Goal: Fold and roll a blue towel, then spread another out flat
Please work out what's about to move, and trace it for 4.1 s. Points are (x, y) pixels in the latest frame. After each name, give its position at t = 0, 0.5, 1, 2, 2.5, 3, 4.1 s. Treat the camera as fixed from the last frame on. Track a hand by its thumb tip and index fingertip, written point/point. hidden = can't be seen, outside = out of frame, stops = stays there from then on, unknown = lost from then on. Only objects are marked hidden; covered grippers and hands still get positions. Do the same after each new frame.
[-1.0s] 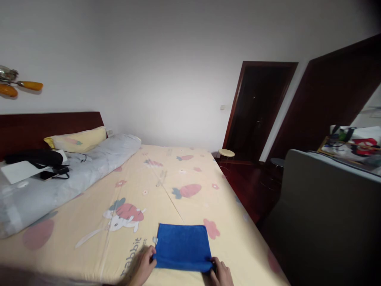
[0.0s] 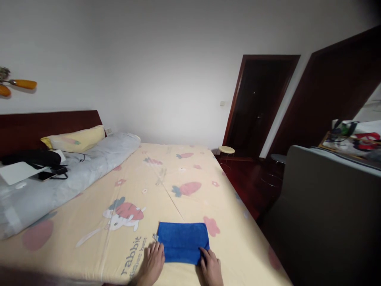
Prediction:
left hand: (159, 254)/(162, 245) (171, 268)/(181, 250) (151, 263)/(164, 248) (153, 265)/(166, 244) (149, 267)/(161, 255) (150, 250)/(154, 245) (161, 258)/(168, 239)
right hand: (203, 258)/(200, 249) (190, 267)/(186, 253) (208, 266)/(202, 249) (208, 268)/(203, 248) (211, 268)/(206, 258) (209, 252)/(209, 252) (199, 254)/(194, 239)

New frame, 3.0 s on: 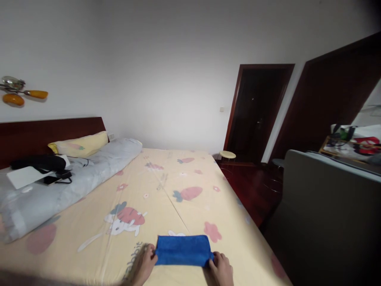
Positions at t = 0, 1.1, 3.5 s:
blue towel: (183, 250) (183, 246) (216, 229)
left hand: (151, 256)/(155, 251) (162, 264)/(169, 245) (184, 283)/(181, 255)
right hand: (211, 258)/(211, 258) (200, 260)/(195, 244) (225, 207)/(221, 204)

